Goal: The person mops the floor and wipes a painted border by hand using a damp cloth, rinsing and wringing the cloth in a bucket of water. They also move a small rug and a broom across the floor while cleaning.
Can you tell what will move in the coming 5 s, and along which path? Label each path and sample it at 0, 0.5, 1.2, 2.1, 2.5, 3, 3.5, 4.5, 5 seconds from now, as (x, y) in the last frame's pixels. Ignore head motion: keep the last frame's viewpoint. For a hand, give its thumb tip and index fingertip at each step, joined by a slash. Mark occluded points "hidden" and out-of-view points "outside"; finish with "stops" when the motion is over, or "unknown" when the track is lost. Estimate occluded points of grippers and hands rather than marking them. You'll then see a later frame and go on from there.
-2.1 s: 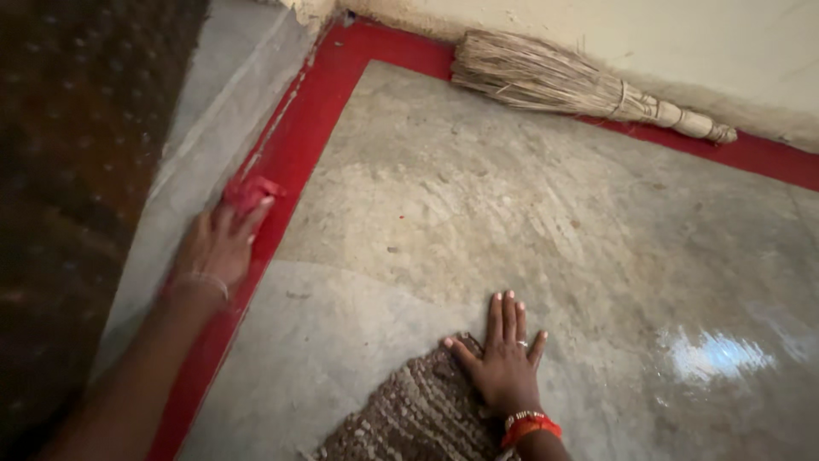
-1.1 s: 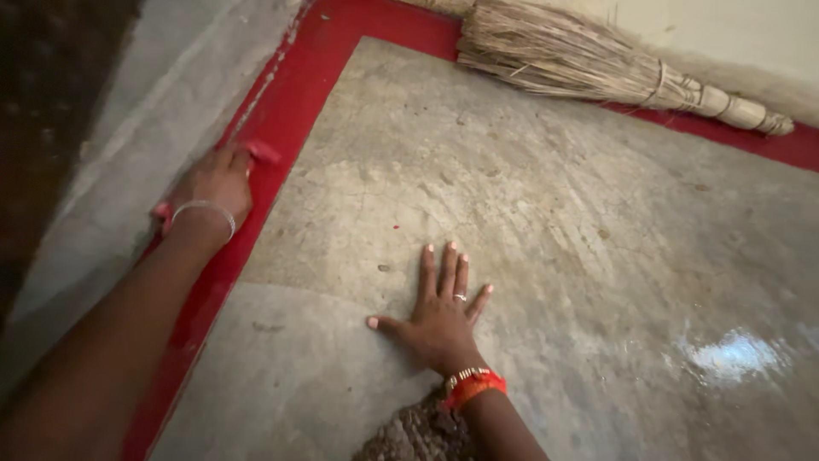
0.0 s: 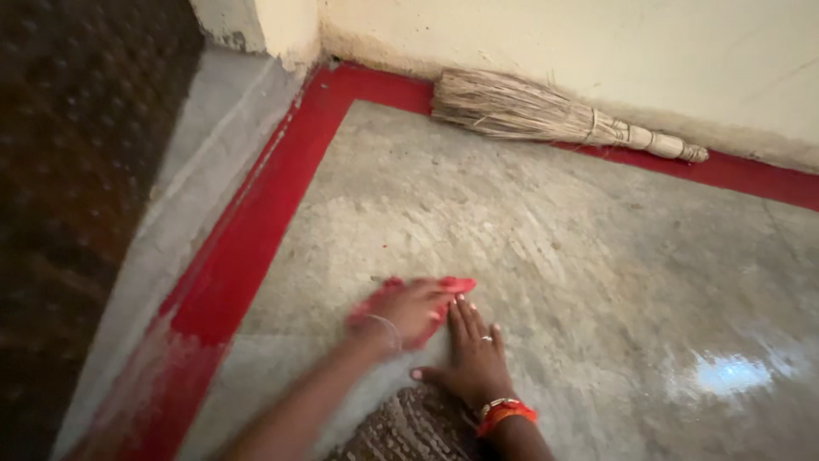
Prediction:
red cloth: (409, 301) (412, 275) (527, 296) (577, 359) (573, 347) (727, 418) (625, 363) (776, 453) outside
left hand: (421, 316)/(439, 296) (417, 277)/(427, 274) (531, 324)/(534, 284) (580, 277)/(582, 270) (583, 374)/(594, 333) outside/(730, 429) (627, 368)/(640, 340) outside/(775, 443) (671, 443)/(676, 415)
right hand: (417, 376)/(459, 305) (483, 357)/(525, 302) (616, 375)/(636, 344) (802, 439)/(780, 389) outside outside outside outside outside

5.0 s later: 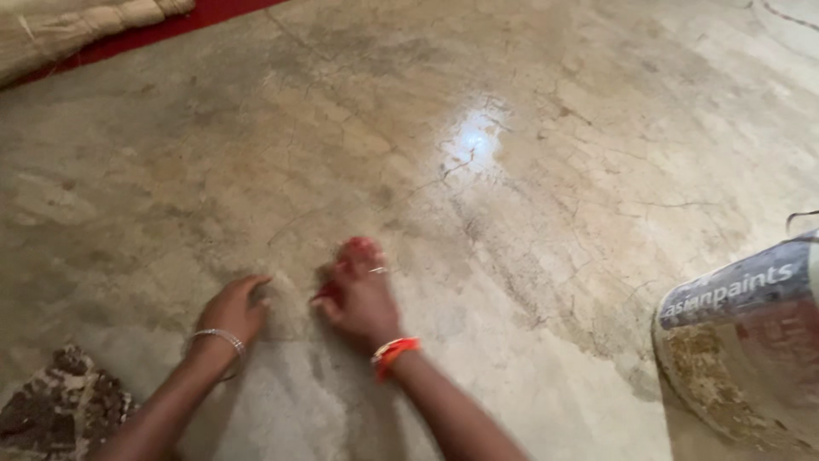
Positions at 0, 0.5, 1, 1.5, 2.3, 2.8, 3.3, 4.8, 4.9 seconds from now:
red cloth: (352, 265) (611, 267) (449, 189) (512, 226) (428, 237) (550, 190) (469, 250) (470, 258) (380, 257)
left hand: (273, 300)/(271, 274) (381, 267)/(382, 212) (408, 259)/(400, 216) (423, 250)/(418, 212) (403, 234)/(397, 232) (435, 239)/(417, 197) (379, 226)/(377, 216) (359, 261)/(346, 220) (349, 253)/(346, 220)
right hand: (326, 302)/(332, 265) (585, 259)/(579, 238) (439, 196)/(439, 185) (508, 243)/(506, 230) (411, 260)/(411, 233) (546, 190)/(542, 172) (437, 287)/(463, 245) (452, 274)/(459, 246) (373, 290)/(377, 262)

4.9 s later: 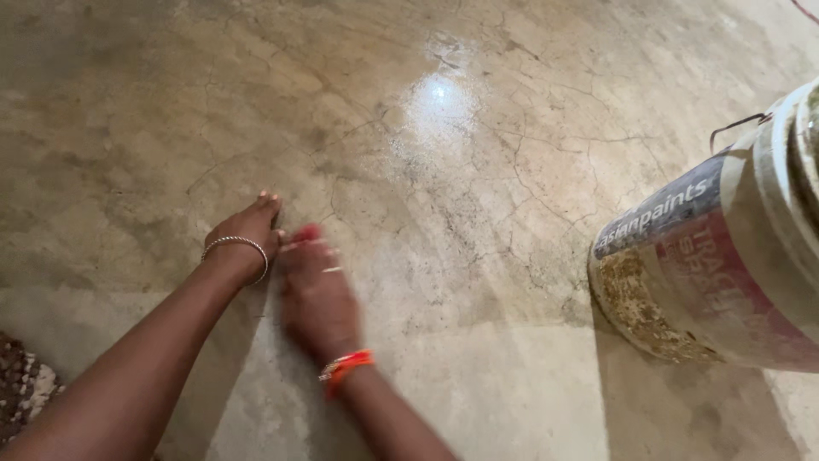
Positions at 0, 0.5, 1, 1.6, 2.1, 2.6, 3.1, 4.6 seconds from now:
red cloth: (306, 243) (524, 261) (442, 175) outside (701, 238) (664, 266) (718, 247) outside
white paint bucket: (723, 243) (723, 243) (723, 243) outside (753, 206) stops
left hand: (277, 237)/(273, 198) (261, 251)/(274, 237) (356, 177)/(345, 155) outside (668, 303)/(659, 279) (658, 249)/(645, 250) (667, 202)/(647, 200) outside
right hand: (297, 283)/(302, 249) (493, 268)/(504, 244) (397, 135)/(395, 140) outside (682, 214)/(684, 212) (622, 275)/(623, 276) (632, 288)/(630, 281) outside/(782, 13)

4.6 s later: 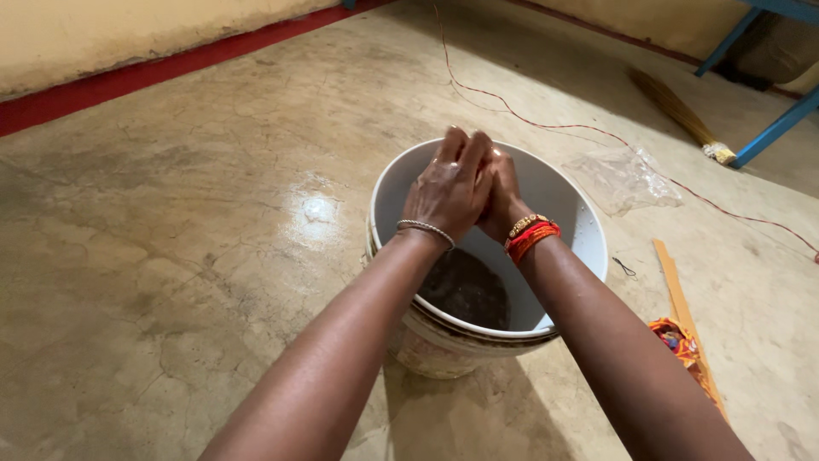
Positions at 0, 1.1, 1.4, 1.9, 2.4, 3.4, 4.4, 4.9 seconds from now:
red cloth: (476, 182) (465, 189) (458, 194) (335, 176) outside outside stops
left hand: (494, 167)/(485, 143) (457, 164)/(474, 185) (453, 152)/(470, 182) (342, 132)/(345, 158) outside/(15, 446) outside unknown
right hand: (477, 133)/(453, 152) (474, 146)/(467, 163) (457, 153)/(461, 157) (341, 119)/(350, 130) (216, 454)/(229, 426) outside outside outside

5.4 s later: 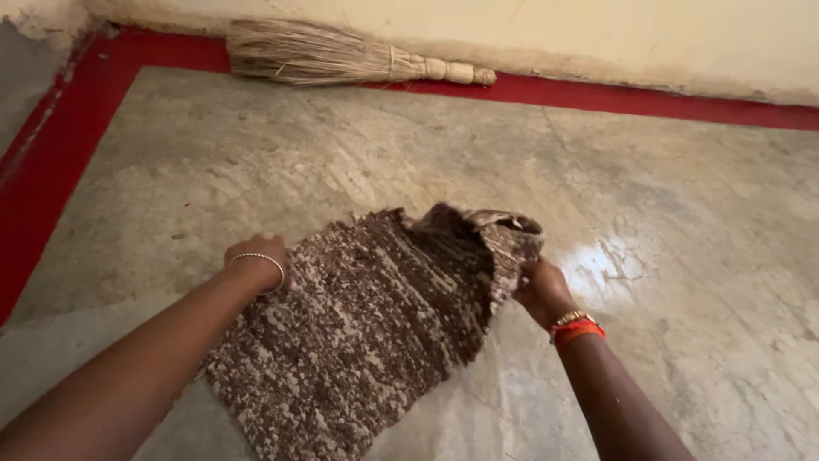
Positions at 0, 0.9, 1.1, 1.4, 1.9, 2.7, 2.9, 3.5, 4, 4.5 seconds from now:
red cloth: outside outside outside outside outside (674, 450) (703, 458) (725, 456) (744, 453) (744, 453)
small brown woven rug: (358, 320) (415, 261) (420, 243) (469, 248) (545, 266) stops
left hand: (293, 290)/(272, 272) (451, 254)/(459, 217) (529, 310)/(510, 247) (568, 303)/(550, 242) (633, 357)/(624, 314) (616, 335)/(616, 296) (623, 369)/(626, 330) outside outside outside
right hand: (524, 267)/(514, 254) (609, 339)/(630, 304) (633, 400)/(646, 368) (659, 455)/(686, 425) outside/(719, 449) (658, 425)/(681, 395) (681, 414)/(720, 384) outside outside outside

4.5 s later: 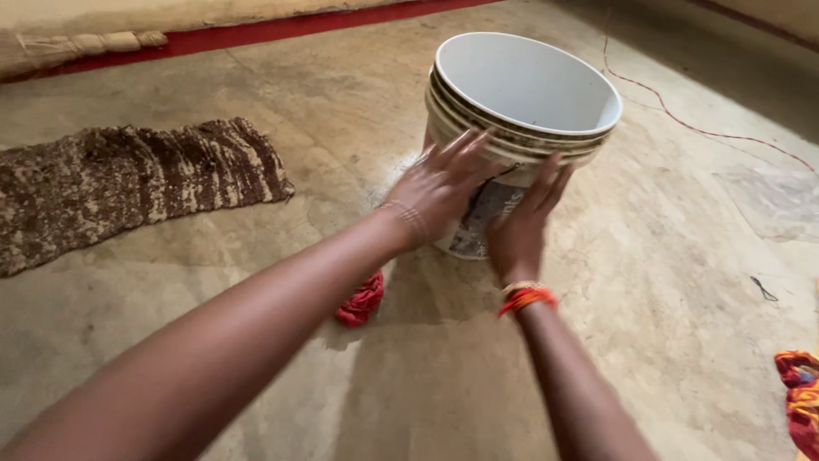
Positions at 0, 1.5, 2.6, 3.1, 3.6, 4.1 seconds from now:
red cloth: (361, 300) (401, 329) outside (521, 334) outside (519, 423)
white paint bucket: (512, 141) (480, 202) stops
left hand: (446, 203)/(492, 159) (354, 339)/(354, 326) (497, 380)/(518, 346) (413, 340)/(413, 309) (466, 385)/(470, 362) (453, 399)/(462, 371)
right hand: (504, 212)/(550, 156) (392, 342)/(411, 306) outside/(696, 452) (494, 325)/(521, 311) outside/(685, 453) (480, 432)/(509, 400)

